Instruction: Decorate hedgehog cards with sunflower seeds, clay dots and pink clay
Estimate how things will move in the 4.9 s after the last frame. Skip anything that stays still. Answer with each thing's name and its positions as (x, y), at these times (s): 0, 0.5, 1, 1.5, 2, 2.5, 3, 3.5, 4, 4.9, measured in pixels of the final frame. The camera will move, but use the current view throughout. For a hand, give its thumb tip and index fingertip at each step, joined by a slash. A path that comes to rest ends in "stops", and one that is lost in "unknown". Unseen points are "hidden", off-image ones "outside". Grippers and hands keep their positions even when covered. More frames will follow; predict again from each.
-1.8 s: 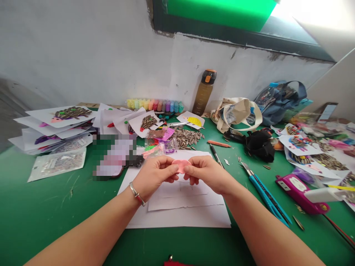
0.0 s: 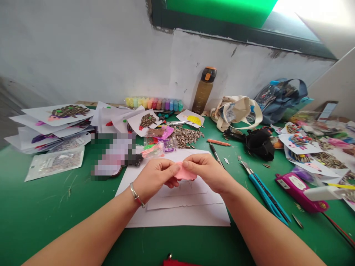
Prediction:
flattened piece of pink clay: (185, 173) (183, 173) (182, 170) (182, 170) (180, 166) (178, 159) (182, 170) (182, 170) (180, 167) (181, 161)
left hand: (185, 164)/(179, 178) (183, 165)/(176, 175) (181, 164)/(175, 176) (182, 162)/(179, 173) (181, 160)/(177, 170) (176, 157)/(173, 164) (182, 163)/(181, 166) (182, 163)/(180, 167) (183, 167)/(179, 171) (180, 160)/(177, 165)
right hand: (184, 163)/(188, 174) (182, 162)/(183, 171) (187, 154)/(184, 170) (184, 166)/(187, 173) (186, 163)/(185, 168) (188, 156)/(179, 154) (183, 165)/(183, 167) (184, 164)/(181, 165) (181, 168)/(179, 164) (188, 157)/(185, 154)

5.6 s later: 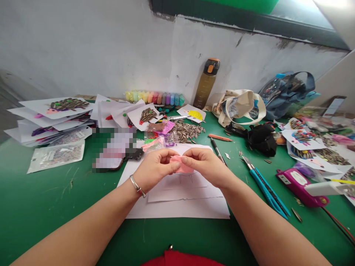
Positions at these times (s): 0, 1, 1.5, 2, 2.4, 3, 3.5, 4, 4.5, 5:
left hand: (184, 164)/(182, 161) (185, 160)/(182, 164) (183, 160)/(177, 167) (176, 163)/(177, 163) (169, 160)/(172, 162) (165, 171)/(177, 172) (162, 173)/(170, 180) (165, 171)/(176, 171) (161, 174)/(172, 177) (164, 172)/(177, 171)
right hand: (182, 158)/(182, 163) (182, 157)/(183, 163) (184, 157)/(185, 162) (188, 158)/(190, 165) (188, 161)/(190, 167) stops

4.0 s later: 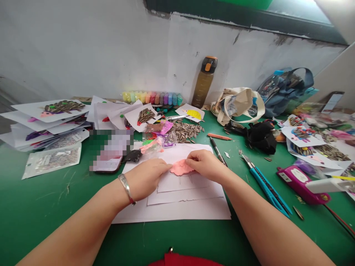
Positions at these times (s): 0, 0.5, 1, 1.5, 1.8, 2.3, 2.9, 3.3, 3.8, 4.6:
left hand: (164, 173)/(176, 172) (160, 175)/(171, 178) (163, 174)/(176, 172) (164, 177)/(166, 185) (169, 177)/(174, 181) (169, 180)/(169, 184) (171, 179)/(174, 177) stops
right hand: (189, 162)/(189, 168) (189, 162)/(189, 168) (189, 162)/(189, 167) (189, 161)/(190, 167) (188, 158)/(195, 167) (192, 160)/(192, 165) (192, 163)/(193, 169) (193, 162)/(195, 167) (194, 162)/(196, 166) (200, 162)/(198, 164)

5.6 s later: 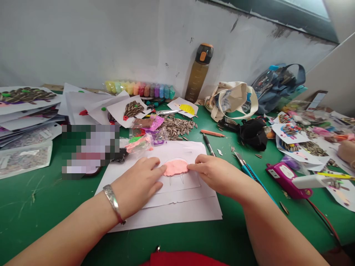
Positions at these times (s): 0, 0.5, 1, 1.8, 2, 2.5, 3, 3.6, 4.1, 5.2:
right hand: (201, 171)/(187, 172) (203, 166)/(189, 164) (200, 168)/(185, 168) (201, 166)/(185, 165) (202, 165)/(186, 163) (200, 169)/(185, 167) (201, 166)/(185, 162) (198, 168)/(185, 165) (196, 171)/(187, 170) (196, 168)/(180, 165)

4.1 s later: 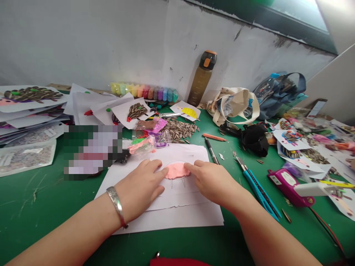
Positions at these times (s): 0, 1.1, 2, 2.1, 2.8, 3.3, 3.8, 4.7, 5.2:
left hand: (160, 185)/(166, 180) (160, 186)/(166, 179) (161, 186)/(167, 179) (160, 186)/(167, 179) (160, 186)/(166, 179) (160, 185)/(167, 179) (160, 185)/(166, 179) (163, 184)/(167, 179) (170, 184)/(171, 172)
right hand: (198, 174)/(189, 173) (198, 172)/(182, 168) (197, 171)/(182, 165) (195, 172)/(182, 166) (193, 174)/(181, 169) (197, 170)/(181, 164) (195, 170)/(181, 163) (193, 173)/(179, 167) (195, 172)/(179, 164)

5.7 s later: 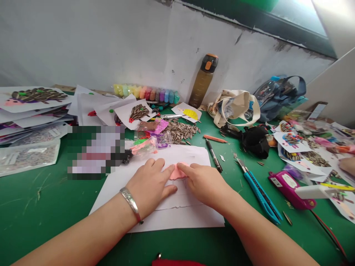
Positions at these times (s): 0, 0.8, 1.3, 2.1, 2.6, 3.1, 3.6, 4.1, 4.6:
left hand: (174, 185)/(173, 171) (174, 186)/(172, 172) (176, 186)/(175, 167) (175, 186)/(174, 165) (172, 184)/(172, 170) (170, 183)/(168, 177) (169, 183)/(169, 178) (169, 183)/(167, 179) (172, 183)/(173, 169)
right hand: (190, 177)/(180, 169) (187, 179)/(177, 168) (194, 177)/(180, 166) (190, 176)/(177, 165) (189, 178)/(176, 170) (190, 179)/(174, 166) (185, 180)/(172, 171) (192, 178)/(176, 167) (193, 177)/(178, 165)

